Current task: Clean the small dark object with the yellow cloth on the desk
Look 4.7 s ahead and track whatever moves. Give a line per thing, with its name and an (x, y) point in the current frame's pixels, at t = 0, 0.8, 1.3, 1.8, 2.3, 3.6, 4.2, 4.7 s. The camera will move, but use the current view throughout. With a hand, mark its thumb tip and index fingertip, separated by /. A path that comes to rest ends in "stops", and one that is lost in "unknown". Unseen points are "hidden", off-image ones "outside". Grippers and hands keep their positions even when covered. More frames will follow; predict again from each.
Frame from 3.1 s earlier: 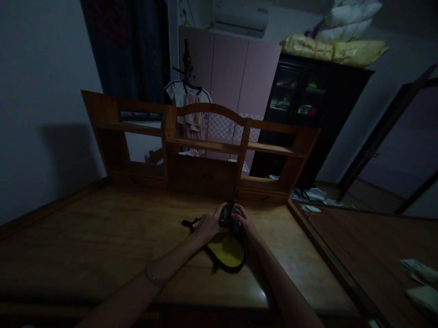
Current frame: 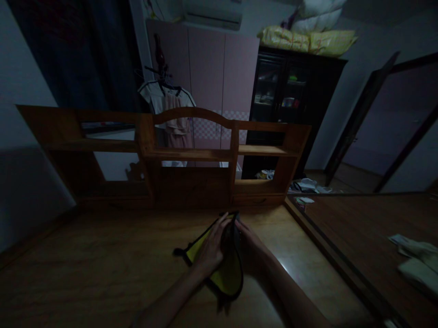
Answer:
small dark round jar: (227, 238) (222, 229) (223, 229) (216, 225) (216, 228) (223, 231) (218, 230) (214, 228)
left hand: (225, 241)/(233, 221) (231, 239)/(219, 215) (232, 240)/(219, 217) (225, 232)/(213, 217) (227, 237)/(215, 216) (235, 243)/(222, 217) (228, 241)/(219, 217) (227, 235)/(215, 219)
right hand: (236, 223)/(231, 218) (233, 232)/(231, 216) (235, 225)/(233, 211) (232, 230)/(227, 220) (224, 242)/(224, 218) (234, 231)/(229, 217) (228, 237)/(221, 223) (229, 238)/(220, 227)

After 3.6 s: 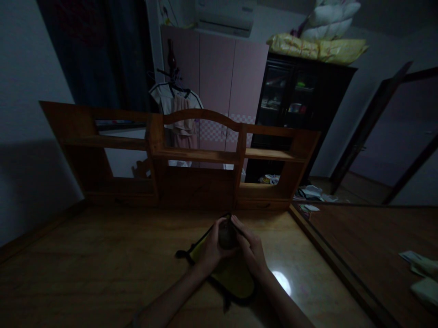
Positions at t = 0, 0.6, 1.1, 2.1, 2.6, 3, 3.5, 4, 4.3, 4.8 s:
small dark round jar: (227, 234) (223, 233) (218, 231) (218, 227) (224, 232) (233, 244) (229, 239) (219, 232) stops
left hand: (239, 248)/(227, 220) (232, 245)/(223, 220) (231, 239)/(219, 221) (229, 233)/(216, 219) (236, 242)/(225, 221) (235, 258)/(233, 227) (235, 251)/(226, 223) (232, 241)/(221, 223) (232, 239)/(220, 223) (235, 239)/(225, 223)
right hand: (240, 235)/(235, 220) (233, 241)/(226, 226) (233, 242)/(225, 230) (236, 235)/(230, 223) (238, 233)/(234, 221) (241, 234)/(235, 220) (239, 235)/(233, 221) (235, 241)/(227, 229) (240, 237)/(230, 230) (241, 234)/(234, 224)

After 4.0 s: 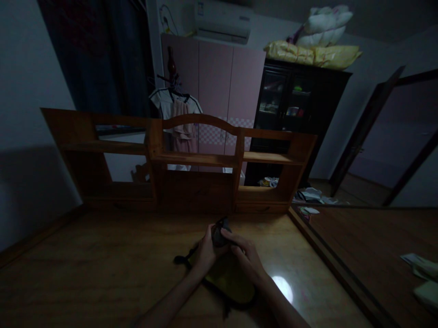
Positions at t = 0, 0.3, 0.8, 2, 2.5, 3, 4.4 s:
small dark round jar: (218, 236) (218, 235) (221, 237) (224, 240) (221, 240) (223, 241) (226, 241)
left hand: (230, 245)/(220, 227) (230, 243)/(219, 227) (234, 243)/(223, 227) (236, 251)/(226, 229) (235, 249)/(225, 230) (235, 246)/(227, 229) (237, 253)/(228, 228)
right hand: (233, 246)/(225, 233) (238, 242)/(228, 234) (239, 238)/(232, 228) (236, 239)/(229, 226) (244, 237)/(232, 239) unknown

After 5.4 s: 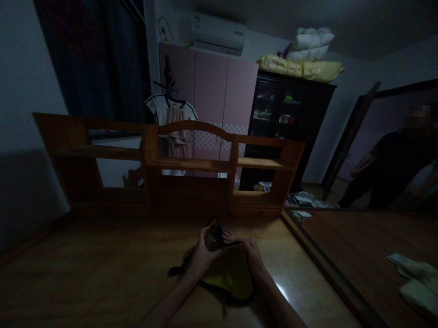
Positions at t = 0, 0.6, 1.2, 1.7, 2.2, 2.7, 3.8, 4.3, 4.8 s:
right hand: (241, 240)/(228, 239) (241, 239)/(230, 234) (237, 241)/(227, 233) (230, 248)/(219, 237) unknown

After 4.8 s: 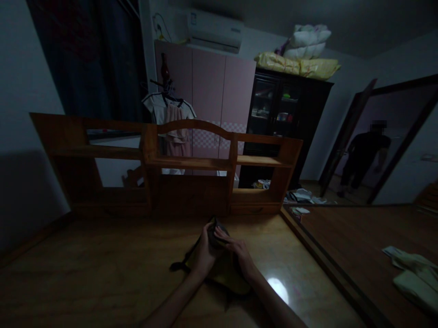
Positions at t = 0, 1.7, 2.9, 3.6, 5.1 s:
small dark round jar: (214, 236) (221, 240) stops
yellow cloth with dark trim: (224, 270) hidden (229, 275) (230, 276) (229, 281)
left hand: (228, 245)/(214, 224) (224, 249)/(223, 224) (228, 250)/(221, 226) stops

